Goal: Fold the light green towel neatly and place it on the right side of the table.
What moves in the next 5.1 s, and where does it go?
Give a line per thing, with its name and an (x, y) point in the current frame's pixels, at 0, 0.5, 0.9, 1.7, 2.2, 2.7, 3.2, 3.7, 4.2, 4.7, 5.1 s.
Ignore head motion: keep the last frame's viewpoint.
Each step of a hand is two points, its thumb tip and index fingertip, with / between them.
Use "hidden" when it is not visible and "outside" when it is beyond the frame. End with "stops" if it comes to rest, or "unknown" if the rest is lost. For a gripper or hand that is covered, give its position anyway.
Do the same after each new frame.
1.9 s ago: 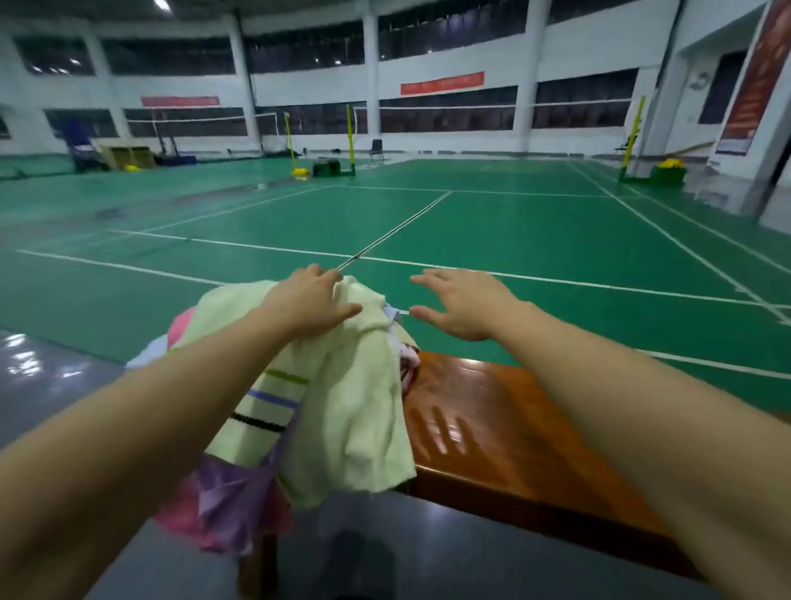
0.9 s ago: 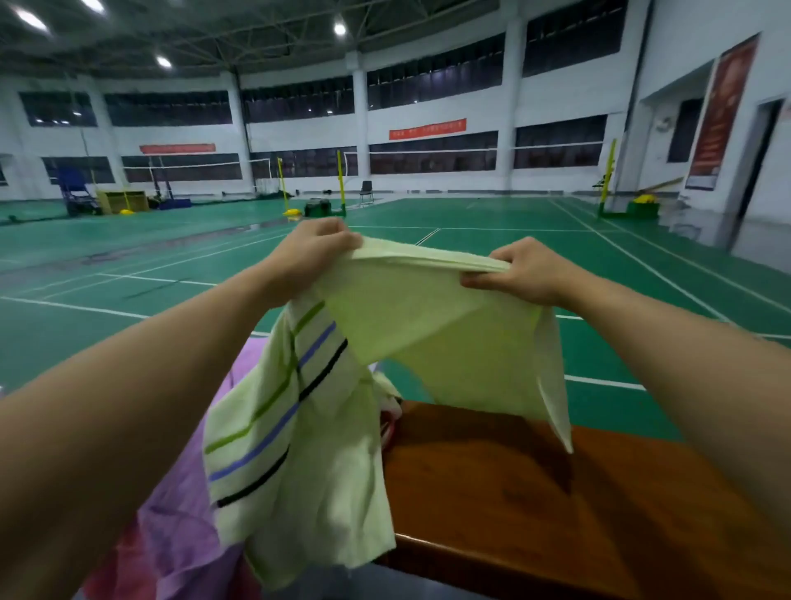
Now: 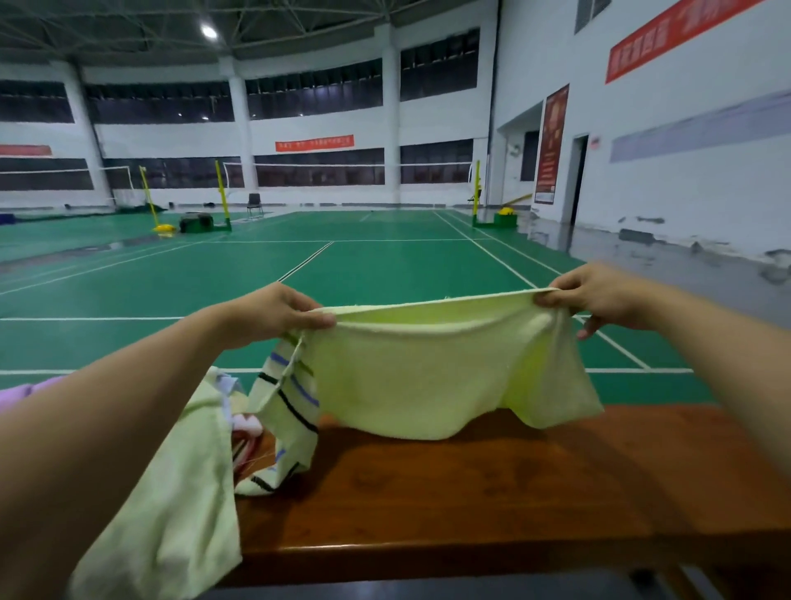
light green towel with stripes: (414, 371) (410, 364) (416, 344) (453, 399) (418, 446) (421, 473) (416, 474) (423, 488) (431, 477) (435, 477) (449, 470)
left hand: (335, 321)/(334, 328) (316, 282)/(325, 306) (295, 218)/(291, 256) (292, 214)/(261, 249) (330, 347)/(305, 365) (381, 396)/(373, 397) (468, 515)/(463, 459) (592, 469)/(575, 463) (636, 459)/(615, 451) (620, 443)/(617, 441) (684, 461)/(663, 470)
right hand: (534, 302)/(538, 315) (523, 282)/(574, 314) (560, 253)/(627, 283) (679, 244)/(720, 268) (524, 361)/(562, 360) (514, 375)/(525, 382) (502, 493)/(501, 445) (608, 394)/(610, 404) (550, 399)/(581, 408) (593, 367)/(599, 374) (614, 395)/(598, 388)

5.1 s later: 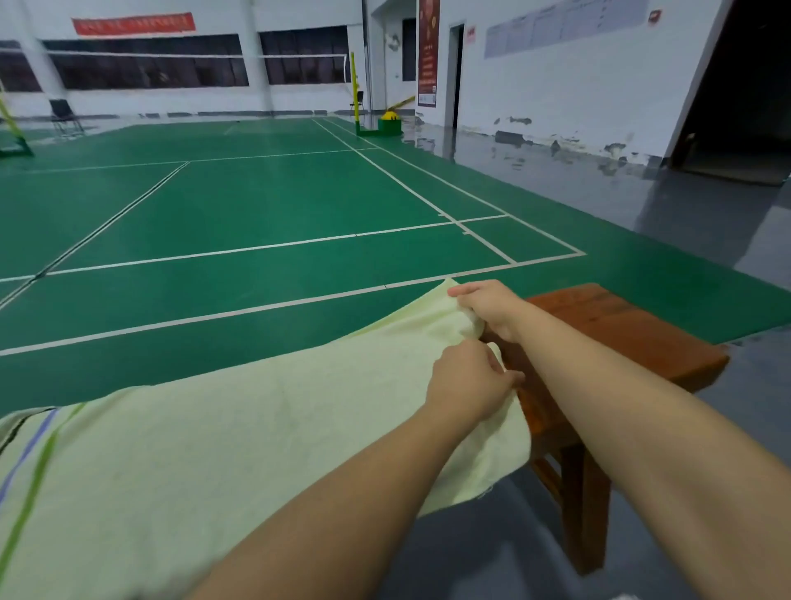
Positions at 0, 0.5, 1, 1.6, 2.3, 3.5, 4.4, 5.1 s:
light green towel with stripes: (266, 439) (280, 431) (281, 437) (327, 420) (246, 460) (258, 444) (238, 363) (271, 441)
left hand: (517, 366)/(500, 379) (482, 369)/(486, 381) (510, 345)/(493, 359) (492, 305)/(512, 325) (53, 482)/(59, 517) (116, 374)/(95, 377) (58, 281)/(48, 264) (214, 387)/(208, 375)
right hand: (463, 303)/(448, 299) (463, 307)/(464, 294) (473, 296)/(489, 282) (474, 241)/(483, 238) (98, 325)/(142, 314) (348, 345)/(376, 332) (338, 269)/(355, 241) (322, 364)/(345, 335)

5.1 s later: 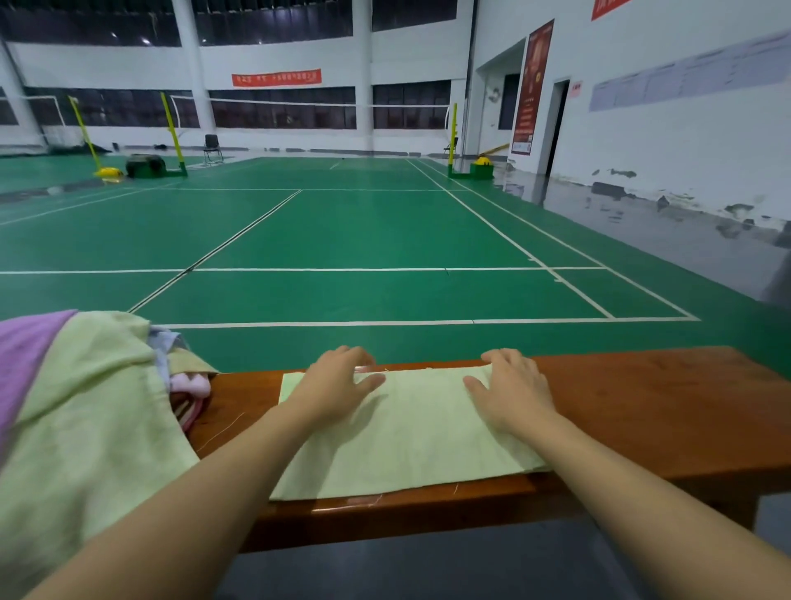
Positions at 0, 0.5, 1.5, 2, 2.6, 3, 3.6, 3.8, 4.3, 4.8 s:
light green towel with stripes: (414, 429) (391, 421) (455, 434) (465, 438) (542, 244) (580, 192) (535, 408) (525, 429) (634, 404) (717, 394)
left hand: (382, 373)/(372, 364) (352, 385)/(331, 360) (392, 395)/(347, 427) (379, 352)/(352, 354) (395, 221)/(383, 145) (445, 209)/(446, 128) (434, 384)/(431, 349) (437, 378)/(401, 361) (553, 376)/(521, 354) (704, 395)/(664, 367)
right hand: (466, 372)/(483, 352) (386, 389)/(399, 368) (445, 371)/(482, 379) (452, 341)/(482, 379) (462, 234)/(495, 196) (513, 198)/(554, 159) (495, 377)/(523, 345) (491, 390)/(514, 353) (582, 377)/(587, 375) (707, 373)/(710, 374)

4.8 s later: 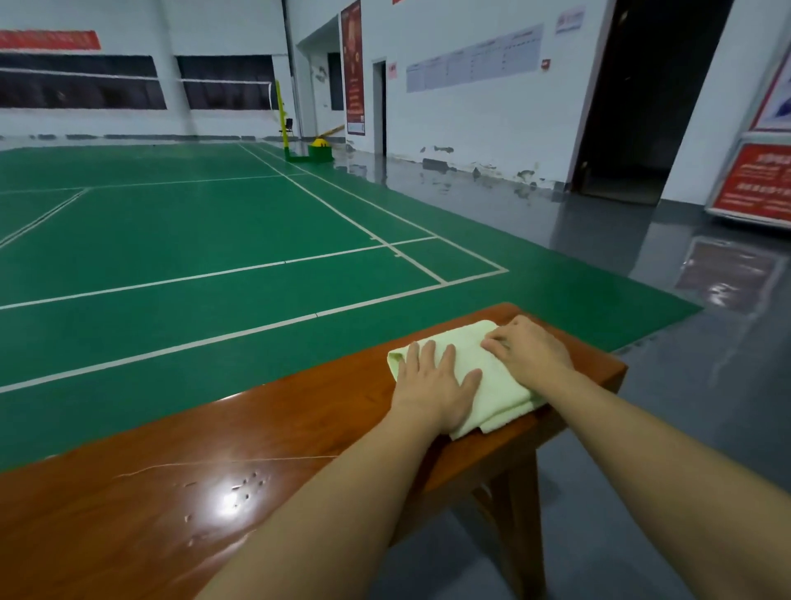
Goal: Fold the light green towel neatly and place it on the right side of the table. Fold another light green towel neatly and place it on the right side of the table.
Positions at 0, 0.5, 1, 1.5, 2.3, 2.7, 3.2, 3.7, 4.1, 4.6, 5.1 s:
light green towel with stripes: (473, 375) (340, 448) stops
plain light green towel: outside outside outside outside outside outside (77, 575) outside (52, 568) (36, 537) (22, 509)
left hand: (478, 367)/(450, 342) (182, 383)/(154, 348) unknown
right hand: (484, 339)/(489, 338) (192, 372)/(209, 355) outside outside outside (98, 475)/(101, 464) (285, 419)/(279, 416) (103, 503)/(126, 475) (184, 421)/(228, 393) (231, 367)/(283, 351) (196, 304)/(256, 313)

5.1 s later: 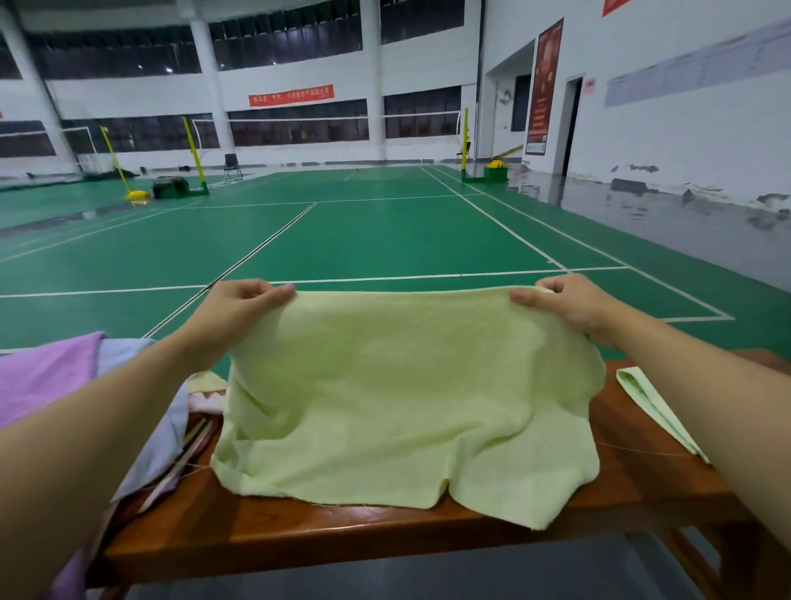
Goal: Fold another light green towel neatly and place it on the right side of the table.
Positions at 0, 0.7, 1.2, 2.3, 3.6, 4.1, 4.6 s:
plain light green towel: (408, 396) (400, 354) (388, 261) (427, 460) (402, 445) (395, 444) (393, 443)
left hand: (295, 289)/(283, 314) (300, 247)/(270, 265) (263, 246)/(217, 275) (340, 539)/(297, 502) (648, 468)/(613, 451) (625, 454)/(603, 443) (617, 422)/(604, 432)
right hand: (508, 295)/(540, 309) (521, 220)/(548, 253) (547, 221)/(581, 251) (593, 458)/(643, 464) (536, 358)/(553, 370) (555, 368)/(558, 369) (564, 338)/(573, 341)

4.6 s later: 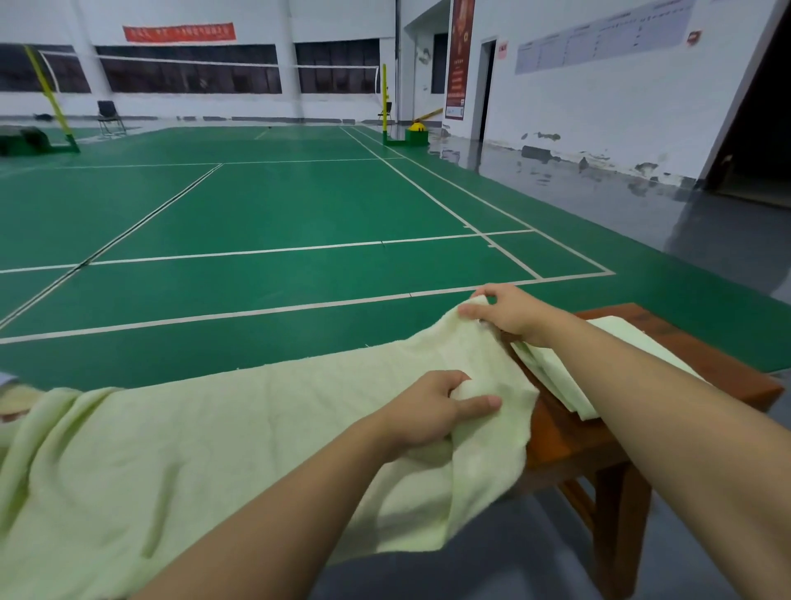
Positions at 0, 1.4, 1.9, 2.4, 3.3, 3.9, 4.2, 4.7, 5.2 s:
plain light green towel: (272, 445) (314, 450) (258, 463) (200, 478) (232, 462) (244, 402) (207, 325) (198, 328) (284, 431)
left hand: (500, 397)/(489, 406) (566, 352)/(583, 362) (338, 350)/(365, 345) outside (124, 398)/(90, 412) (70, 343)/(59, 303) outside outside (137, 407)/(120, 383)
right hand: (459, 309)/(469, 311) (569, 277)/(569, 274) (360, 247)/(377, 250) (119, 337)/(145, 343) (354, 398)/(383, 417) (393, 308)/(388, 302) (377, 250)/(376, 236) (380, 229)/(403, 200) (383, 371)/(396, 343)

